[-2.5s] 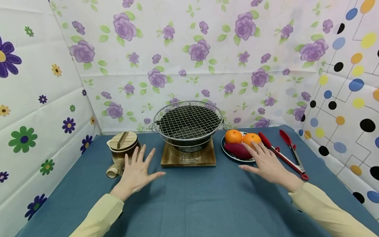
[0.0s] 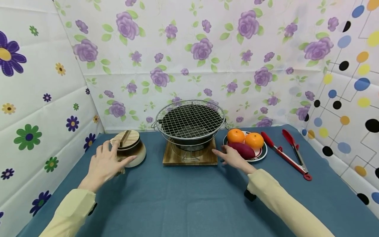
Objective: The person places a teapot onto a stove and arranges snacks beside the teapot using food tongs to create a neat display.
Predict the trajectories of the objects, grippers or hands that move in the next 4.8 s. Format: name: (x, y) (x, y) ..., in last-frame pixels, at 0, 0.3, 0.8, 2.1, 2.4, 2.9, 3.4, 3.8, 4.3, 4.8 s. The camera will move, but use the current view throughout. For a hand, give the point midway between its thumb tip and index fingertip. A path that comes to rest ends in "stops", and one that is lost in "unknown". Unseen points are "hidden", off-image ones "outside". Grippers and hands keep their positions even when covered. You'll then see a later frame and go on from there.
left hand: (126, 148) (122, 147) (120, 153) (125, 159) (124, 159) (123, 160) (123, 160) (123, 160) (124, 159) (123, 155)
right hand: (214, 147) (214, 149) (211, 150) (209, 153) stops

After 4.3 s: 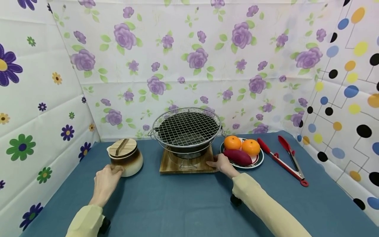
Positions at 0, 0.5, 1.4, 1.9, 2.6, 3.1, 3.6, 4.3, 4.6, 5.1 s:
ceramic teapot with wooden lid: (126, 157) (126, 152) (125, 137) (125, 126) (134, 114) (144, 113) (151, 111) (165, 108) (169, 107) (172, 107)
left hand: (120, 168) (119, 163) (116, 149) (116, 139) (124, 128) (132, 126) (140, 123) (154, 119) (157, 117) (161, 117)

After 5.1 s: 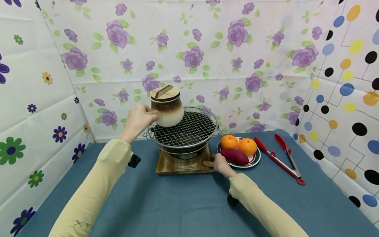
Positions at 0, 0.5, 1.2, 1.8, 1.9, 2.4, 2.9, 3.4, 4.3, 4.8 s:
left hand: (156, 117) (159, 117) (160, 118) (160, 119) (160, 119) (161, 118) (160, 117) (159, 116) (153, 110) (144, 111)

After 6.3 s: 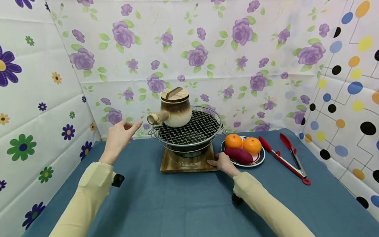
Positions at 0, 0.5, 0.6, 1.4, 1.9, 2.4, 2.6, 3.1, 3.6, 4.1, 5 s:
left hand: (137, 125) (139, 130) (140, 132) (145, 140) (149, 146) (154, 149) (155, 150) (157, 153) (160, 156) (161, 157) (164, 160)
right hand: (207, 161) (207, 161) (207, 161) (207, 160) (210, 156) (211, 153) (212, 152) (218, 148) (230, 144) (242, 143) (257, 144)

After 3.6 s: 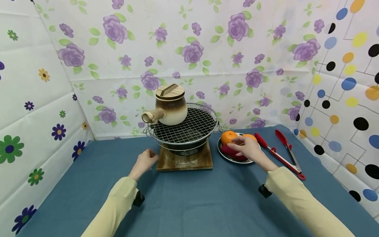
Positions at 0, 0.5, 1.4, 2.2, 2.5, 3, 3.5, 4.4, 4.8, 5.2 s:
right hand: (226, 142) (238, 140) (254, 141) (269, 143) (275, 145) (279, 148) (280, 156) (277, 160) stops

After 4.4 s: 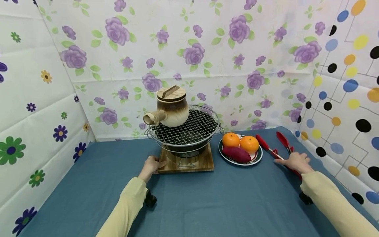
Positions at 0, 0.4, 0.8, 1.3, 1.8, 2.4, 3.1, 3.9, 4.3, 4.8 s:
red and steel food tongs: (286, 158) (286, 158) (285, 157) (287, 154) (289, 146) (288, 140) (281, 138) (280, 142) (279, 143) (279, 145)
right hand: (278, 161) (278, 160) (277, 160) (279, 157) (282, 152) (282, 144) (277, 144) (275, 146) stops

